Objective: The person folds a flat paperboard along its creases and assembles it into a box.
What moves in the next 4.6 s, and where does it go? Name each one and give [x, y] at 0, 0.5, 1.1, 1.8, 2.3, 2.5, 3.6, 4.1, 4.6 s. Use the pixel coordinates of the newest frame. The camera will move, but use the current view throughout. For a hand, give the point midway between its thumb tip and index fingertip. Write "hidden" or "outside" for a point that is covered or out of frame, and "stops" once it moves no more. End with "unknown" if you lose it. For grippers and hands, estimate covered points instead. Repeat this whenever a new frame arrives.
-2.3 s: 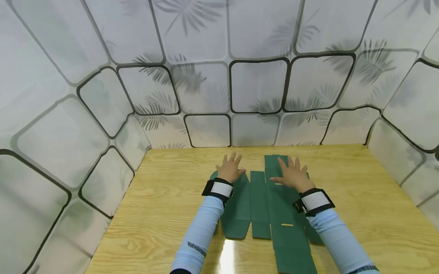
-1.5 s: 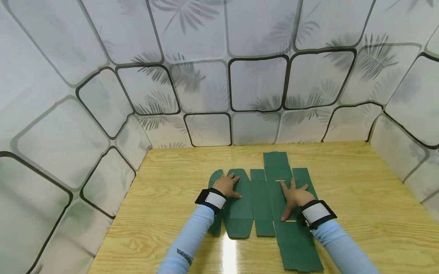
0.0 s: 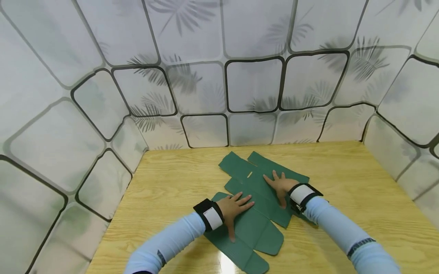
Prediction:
green paperboard box: [261, 202] [260, 196] [259, 193] [259, 193] [259, 188] [258, 184] stops
left hand: [245, 220] [261, 218] [263, 217] [262, 216] [263, 209] [261, 203] [225, 143] [234, 148] [243, 152]
right hand: [272, 191] [256, 177] [255, 161] [260, 153] [265, 147] [266, 149] [269, 145] [269, 145] [267, 148]

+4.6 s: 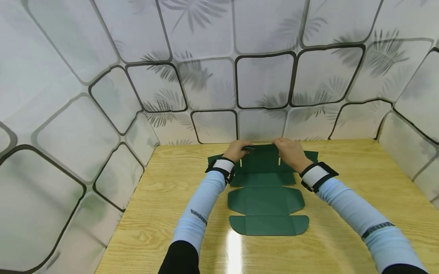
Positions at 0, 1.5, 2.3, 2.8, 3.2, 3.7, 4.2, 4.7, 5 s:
left hand: [252, 149] [234, 181] [259, 183] [259, 189] [262, 184] [219, 156] [211, 159] [221, 163] [234, 164]
right hand: [277, 145] [271, 146] [271, 145] [271, 145] [271, 148] [273, 157] [271, 163] stops

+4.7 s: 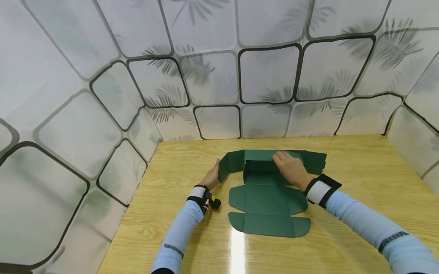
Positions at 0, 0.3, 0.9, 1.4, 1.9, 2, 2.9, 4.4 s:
green paperboard box: [265, 183] [265, 183] [265, 184] [264, 183] [263, 182] [263, 182] [264, 185] [266, 174]
left hand: [224, 160] [237, 161] [250, 163] [246, 160] [244, 158] [244, 158] [243, 161] [240, 150]
right hand: [275, 159] [275, 159] [276, 162] [273, 162] [272, 162] [272, 162] [271, 165] [274, 139]

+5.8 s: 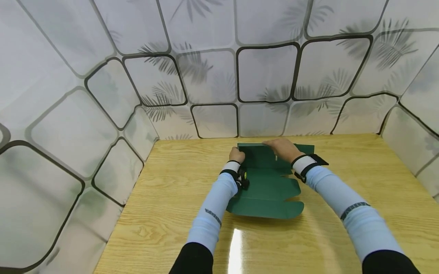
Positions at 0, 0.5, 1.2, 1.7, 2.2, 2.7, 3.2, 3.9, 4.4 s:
right hand: [266, 146] [279, 149] [292, 173] [277, 166] [269, 174] [268, 177] [294, 140] [300, 142] unknown

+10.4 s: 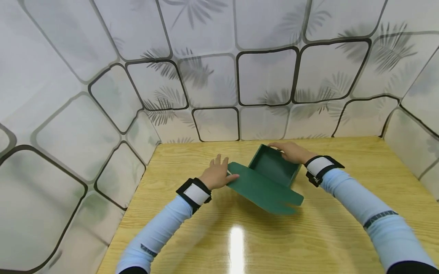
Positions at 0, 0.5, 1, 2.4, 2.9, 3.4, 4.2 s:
green paperboard box: [268, 180] [265, 174] [264, 174] [260, 165] stops
left hand: [233, 166] [236, 157] [235, 147] [258, 124] [229, 141] [237, 149] [234, 150]
right hand: [274, 149] [283, 161] [293, 184] [281, 146] stops

